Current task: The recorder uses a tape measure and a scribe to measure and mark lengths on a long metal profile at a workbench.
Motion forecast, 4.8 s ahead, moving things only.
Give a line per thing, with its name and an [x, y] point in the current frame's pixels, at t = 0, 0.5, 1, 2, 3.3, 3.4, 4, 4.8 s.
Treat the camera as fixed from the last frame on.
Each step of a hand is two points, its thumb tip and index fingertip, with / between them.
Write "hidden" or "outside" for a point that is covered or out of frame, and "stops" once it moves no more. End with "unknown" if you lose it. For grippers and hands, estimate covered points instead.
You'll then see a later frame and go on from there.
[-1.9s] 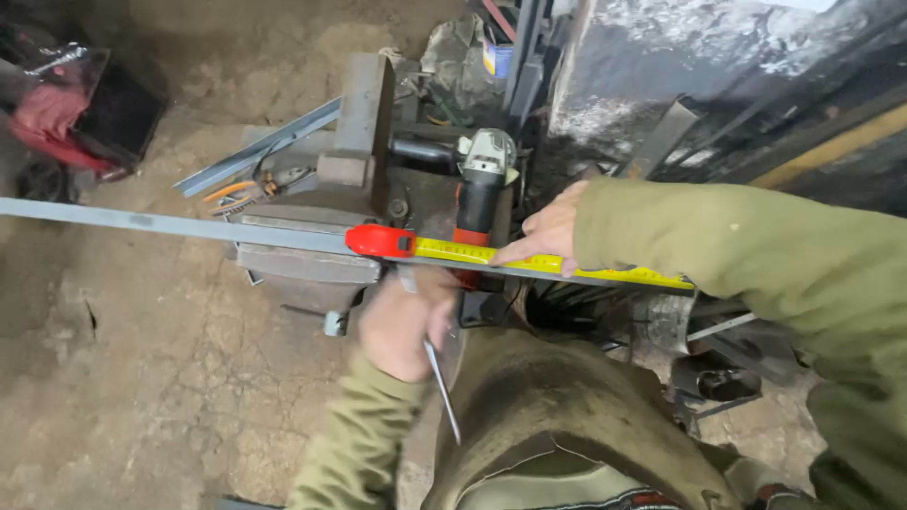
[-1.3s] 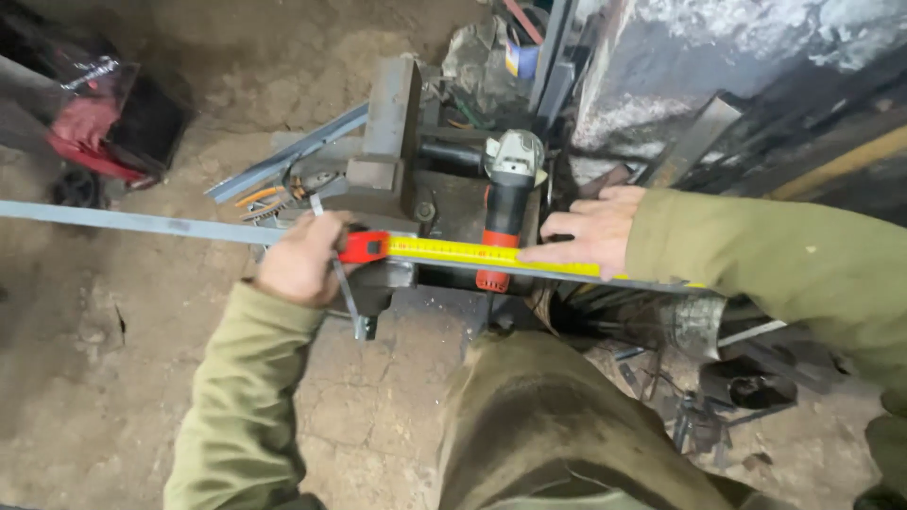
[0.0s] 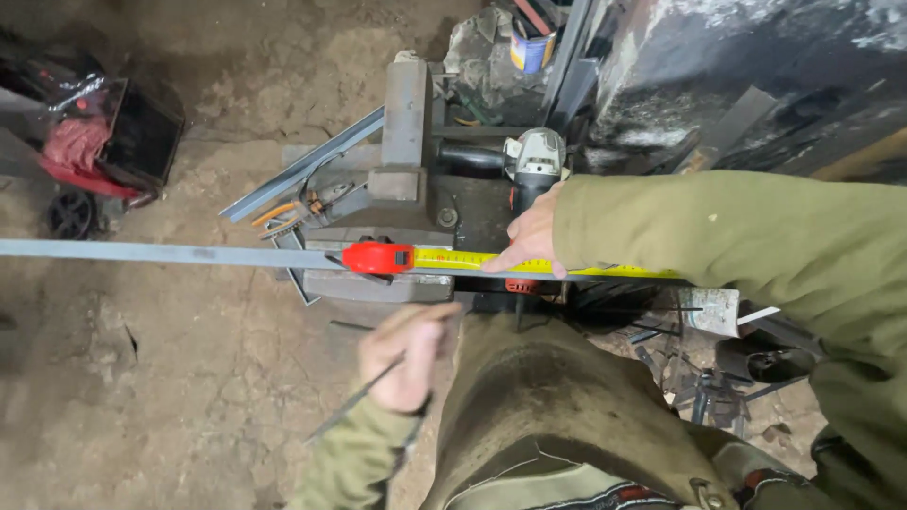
red tape measure with yellow blade: [377, 258] [381, 264] [382, 267] [382, 264] [381, 255] [376, 256] [230, 241] [257, 237]
thin metal scribe: [373, 382] [470, 354] [474, 353] [479, 353] [388, 293] [364, 280] [212, 272] [245, 279]
left hand: [433, 324]/[450, 309] [511, 304]/[508, 290] [518, 299]/[512, 290] [519, 298]/[514, 290] [412, 280]/[372, 226] [389, 279]/[359, 226] [228, 251]/[217, 226] [267, 262]/[240, 221]
right hand: [564, 275]/[487, 281] [557, 279]/[494, 281] [556, 284]/[495, 282] [558, 282]/[490, 279] [549, 270]/[482, 270] [547, 270]/[481, 269] [498, 263]/[442, 254] [471, 243]/[420, 258]

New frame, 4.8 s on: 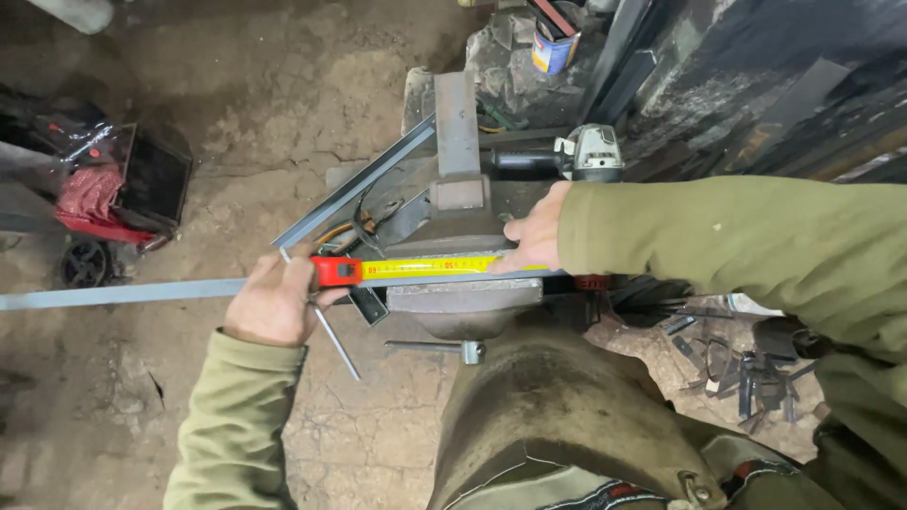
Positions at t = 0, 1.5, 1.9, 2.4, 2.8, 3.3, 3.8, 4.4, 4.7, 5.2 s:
red tape measure with yellow blade: [330, 271] [344, 281] [346, 284] [344, 283] [344, 285] [345, 285] [344, 285] [350, 272] [364, 279] [257, 287]
thin metal scribe: [320, 315] [487, 361] [490, 365] [493, 364] [482, 368] [485, 364] [489, 372] [337, 314] [348, 303] [236, 309]
left hand: [339, 295]/[312, 256] [523, 306]/[517, 295] [525, 306]/[518, 295] [525, 303]/[519, 298] [521, 307]/[514, 303] [524, 306]/[518, 298] [526, 310]/[520, 311] [382, 298]/[330, 272] [380, 298]/[354, 262] [262, 301]/[234, 281]
right hand: [548, 256]/[492, 276] [562, 281]/[493, 285] [563, 282]/[494, 285] [561, 282]/[492, 286] [560, 282]/[492, 287] [562, 283]/[493, 287] [560, 281]/[494, 287] [566, 284]/[499, 285] [559, 273]/[504, 285] [520, 278]/[456, 280]

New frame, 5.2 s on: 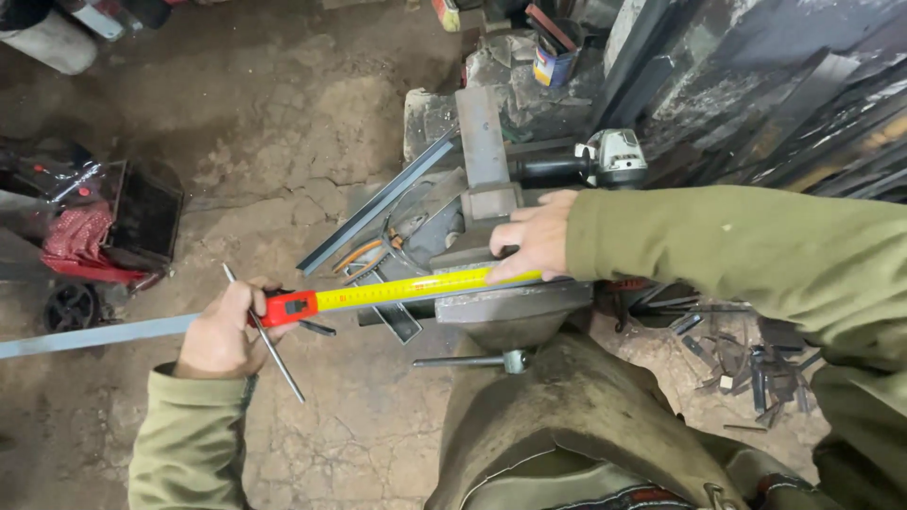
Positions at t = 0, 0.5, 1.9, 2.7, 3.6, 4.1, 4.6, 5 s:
red tape measure with yellow blade: [286, 307] [241, 300] [376, 288] [377, 285] [380, 284] [381, 282] [383, 285] [393, 281]
thin metal scribe: [264, 333] [224, 321] [455, 371] [468, 366] [463, 370] [472, 372] [437, 404] [379, 294]
left hand: [288, 323]/[260, 304] [249, 315]/[216, 296] [489, 321]/[481, 308] [496, 314]/[490, 303] [496, 315]/[487, 310] [498, 312]/[493, 305] [469, 325]/[472, 315] [415, 298]/[368, 262]
right hand: [550, 283]/[486, 289] [515, 265]/[470, 280] [495, 285]/[455, 300] [498, 282]/[455, 300] [496, 285]/[455, 303] [495, 284]/[455, 301] [493, 282]/[456, 299] [511, 274]/[470, 294]

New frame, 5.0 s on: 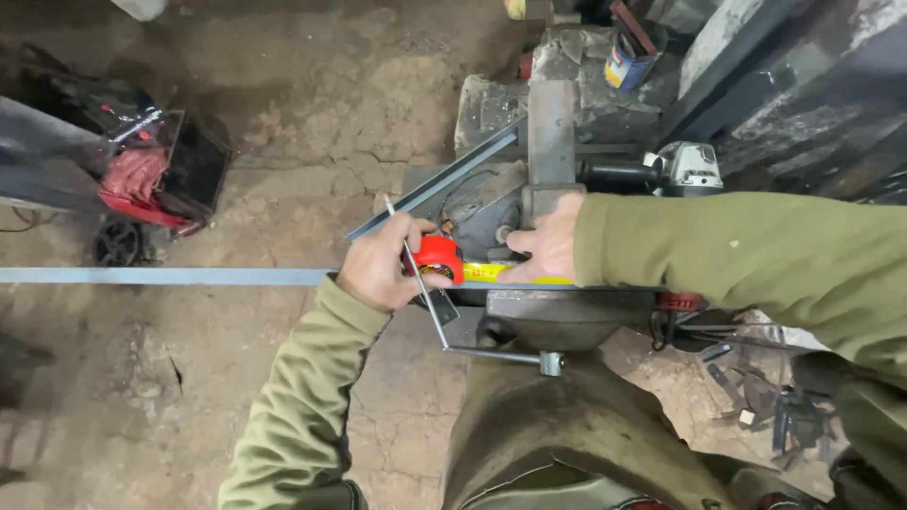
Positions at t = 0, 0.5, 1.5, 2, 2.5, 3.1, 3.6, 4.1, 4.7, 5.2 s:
red tape measure with yellow blade: [432, 261] [332, 278] [204, 259] [189, 258] [185, 260] [172, 266] [172, 267] [195, 261] [285, 266] [320, 276]
thin metal scribe: [417, 272] [307, 291] [178, 272] [164, 273] [160, 274] [157, 282] [157, 283] [180, 274] [267, 279] [255, 328]
left hand: [452, 282]/[412, 238] [312, 282]/[312, 270] [180, 266]/[177, 249] [164, 266]/[163, 255] [165, 265]/[155, 262] [158, 273]/[156, 264] [154, 277]/[158, 259] [185, 278]/[180, 251] [273, 288]/[268, 254] [310, 302]/[273, 258]
right hand: [552, 273]/[505, 286] [585, 298]/[496, 255] [550, 235]/[514, 205] [572, 232]/[537, 199] [539, 249]/[497, 228] [460, 268]/[435, 283] [451, 270]/[418, 283] [453, 266]/[416, 287] [449, 273]/[412, 287] [444, 280]/[406, 291]

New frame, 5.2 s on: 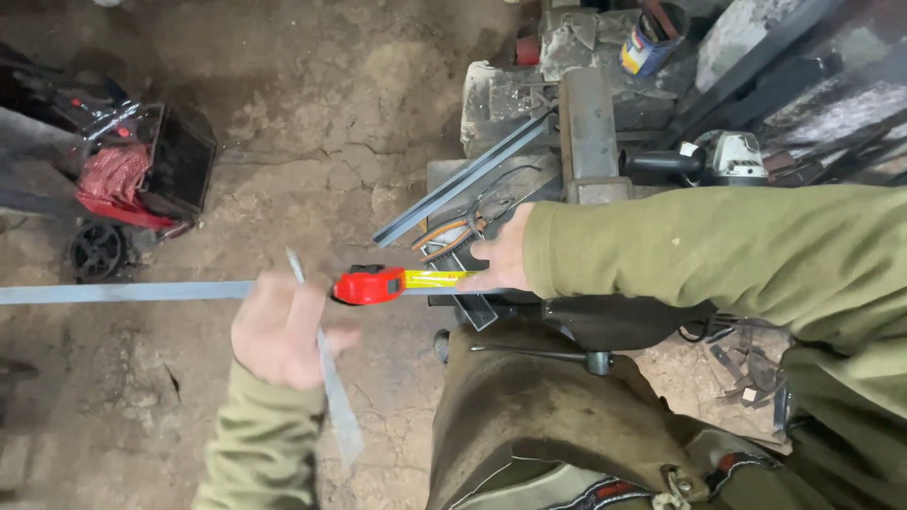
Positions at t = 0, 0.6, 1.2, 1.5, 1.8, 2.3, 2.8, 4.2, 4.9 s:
red tape measure with yellow blade: [368, 286] [366, 289] [370, 293] [371, 292] [371, 292] [373, 292] [371, 296] [407, 284] [234, 281]
thin metal scribe: [322, 354] [462, 374] [480, 371] [484, 371] [487, 373] [475, 384] [479, 374] [393, 306] [218, 302]
left hand: [377, 319]/[333, 273] [502, 329]/[494, 313] [515, 316]/[509, 310] [517, 315]/[511, 309] [517, 316]/[511, 309] [508, 329]/[504, 321] [516, 318]/[512, 311] [408, 290]/[400, 271] [221, 284]/[219, 270]
right hand: [504, 281]/[460, 295] [500, 285]/[454, 297] [507, 283]/[455, 299] [508, 284]/[455, 298] [512, 286]/[455, 300] [502, 288]/[460, 300] [507, 288]/[456, 302] [523, 279]/[477, 287] [554, 249]/[499, 246]

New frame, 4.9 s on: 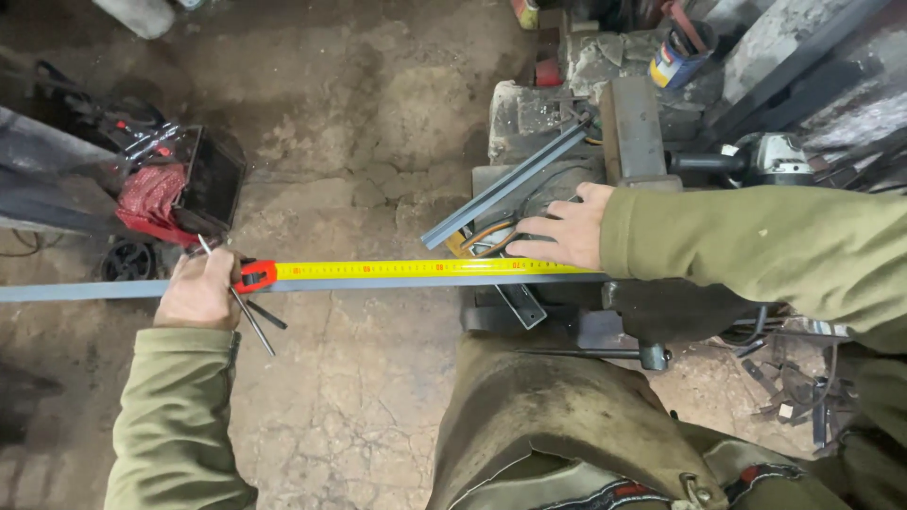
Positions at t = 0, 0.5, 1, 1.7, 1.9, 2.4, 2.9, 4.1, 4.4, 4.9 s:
red tape measure with yellow blade: [252, 276] [256, 272] [256, 267] [256, 267] [257, 266] [256, 267] [254, 266] [251, 270] [248, 271] [284, 268]
thin metal scribe: [237, 296] [238, 293] [240, 288] [239, 288] [240, 287] [239, 288] [239, 286] [236, 291] [236, 288] [261, 283]
left hand: [240, 278]/[239, 265] [233, 277]/[239, 263] [241, 276]/[241, 257] [239, 277]/[237, 263] [241, 276]/[238, 262] [242, 279]/[239, 261] [233, 277]/[238, 260] [238, 283]/[234, 265] [246, 285]/[231, 260] [276, 286]/[255, 259]
right hand: [560, 249]/[507, 246] [571, 238]/[525, 234] [571, 232]/[529, 228] [574, 233]/[538, 230] [572, 237]/[533, 230] [571, 239]/[535, 232] [536, 255]/[510, 255] [495, 263]/[464, 276] stops

